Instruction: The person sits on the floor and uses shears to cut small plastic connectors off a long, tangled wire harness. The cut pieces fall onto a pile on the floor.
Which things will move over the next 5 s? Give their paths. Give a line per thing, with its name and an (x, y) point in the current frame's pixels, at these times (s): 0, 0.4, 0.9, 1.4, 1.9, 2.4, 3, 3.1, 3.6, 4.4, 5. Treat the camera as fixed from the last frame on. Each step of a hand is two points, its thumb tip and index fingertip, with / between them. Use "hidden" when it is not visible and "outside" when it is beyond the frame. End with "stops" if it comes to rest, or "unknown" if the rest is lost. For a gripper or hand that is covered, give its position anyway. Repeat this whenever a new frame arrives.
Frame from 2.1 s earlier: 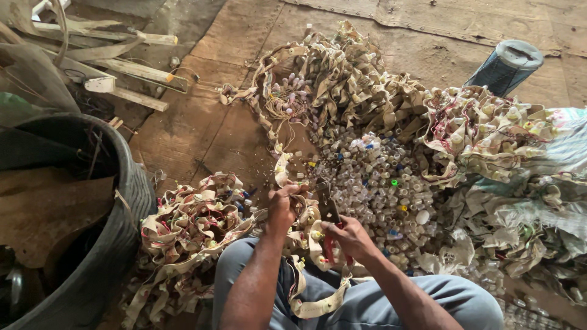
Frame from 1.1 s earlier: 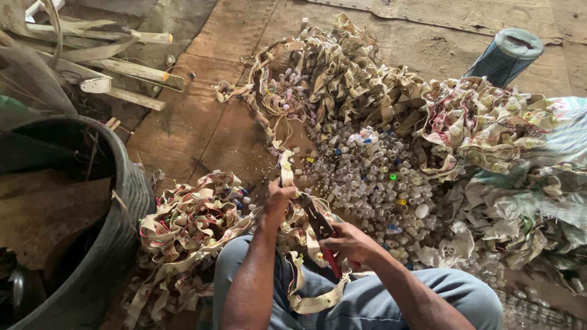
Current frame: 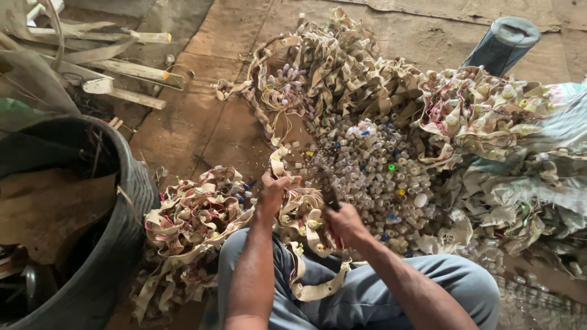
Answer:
red-handled shears: (332, 206) (340, 193) (346, 197) (341, 187) (332, 187) (336, 190) (336, 191) (341, 187) (342, 186) (316, 207) (324, 204)
long beige wire harness strip with connectors: (278, 171) (284, 168) (300, 180) (314, 193) (306, 188) (300, 184) (284, 178) (282, 178) (273, 174) (278, 174) (279, 174)
left hand: (287, 179)/(287, 175) (291, 181)/(292, 172) (300, 188)/(304, 189) (310, 215)/(313, 212) (316, 195)/(317, 197) (304, 206)/(314, 196) (299, 181)/(296, 181) (296, 179)/(294, 179) (286, 174)/(282, 173) (291, 175)/(285, 176) (291, 176)/(290, 174)
right hand: (323, 207)/(326, 219) (330, 200)/(333, 206) (337, 196)/(336, 196) (325, 188)/(332, 187) (323, 198)/(328, 191) (323, 196)/(329, 194) (330, 198)/(331, 195) (340, 196)/(337, 190) (335, 209)/(327, 196) (327, 231)/(315, 211) (319, 210)/(320, 220)

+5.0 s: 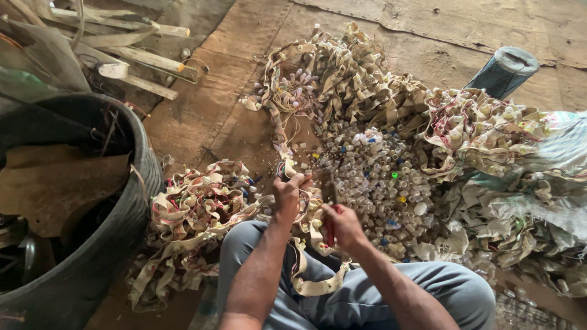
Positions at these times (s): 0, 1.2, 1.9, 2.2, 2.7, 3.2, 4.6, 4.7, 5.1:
red-handled shears: (330, 204) (348, 185) (345, 179) (349, 178) (352, 177) (354, 179) (331, 202) stops
long beige wire harness strip with connectors: (289, 171) (324, 187) (320, 183) (314, 180) (310, 184) (305, 180) (295, 172) stops
left hand: (301, 174)/(300, 172) (325, 196)/(326, 197) (326, 193)/(323, 187) (321, 187)/(312, 175) (333, 199)/(330, 188) (320, 182)/(319, 181) (309, 184)/(309, 180) (307, 184)/(307, 182) (303, 184)/(304, 181)
right hand: (325, 208)/(325, 218) (337, 189)/(343, 186) (334, 200)/(339, 189) (340, 195)/(345, 183) (342, 193)/(347, 185) (349, 190)/(350, 181) (337, 222)/(335, 206) (340, 224)/(338, 208) (331, 223)/(331, 211)

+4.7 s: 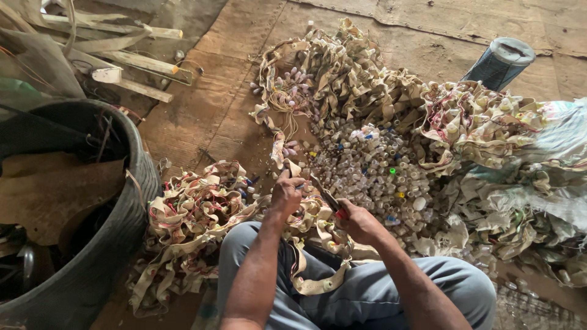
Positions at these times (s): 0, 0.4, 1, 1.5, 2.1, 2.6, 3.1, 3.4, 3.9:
red-handled shears: (330, 201) (331, 202) (332, 199) (326, 204) (321, 203) (321, 206) (320, 205) (320, 207) (324, 210)
left hand: (305, 184)/(305, 181) (301, 183)/(302, 180) (307, 172)/(305, 174) (304, 174)/(305, 173) (303, 174)/(304, 173) (299, 174)/(300, 174) (300, 174)/(302, 172) (301, 174)/(303, 173) (303, 180)/(304, 178)
right hand: (339, 222)/(337, 206) (330, 222)/(330, 209) (332, 212)/(332, 210) (328, 218)/(329, 216) (323, 219)/(325, 222) (318, 219)/(321, 218) (324, 223)/(321, 216) (321, 226)/(321, 225) (320, 222)/(322, 219)

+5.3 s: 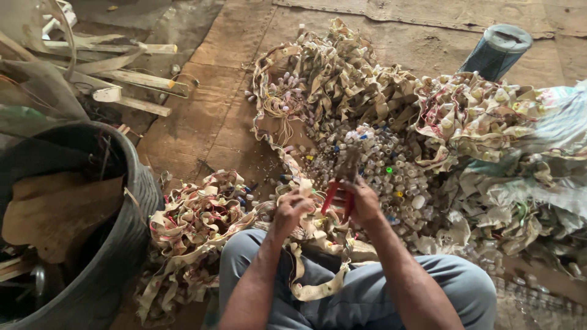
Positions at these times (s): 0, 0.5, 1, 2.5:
long beige wire harness strip with connectors: (302, 185) (305, 186) (313, 192) (286, 176)
left hand: (310, 203)/(311, 204) (302, 202)/(304, 195) (303, 203)/(298, 208) (305, 174)/(305, 173)
right hand: (346, 184)/(340, 175) (327, 183)/(336, 182) (335, 181)/(343, 174) (336, 196)/(336, 196)

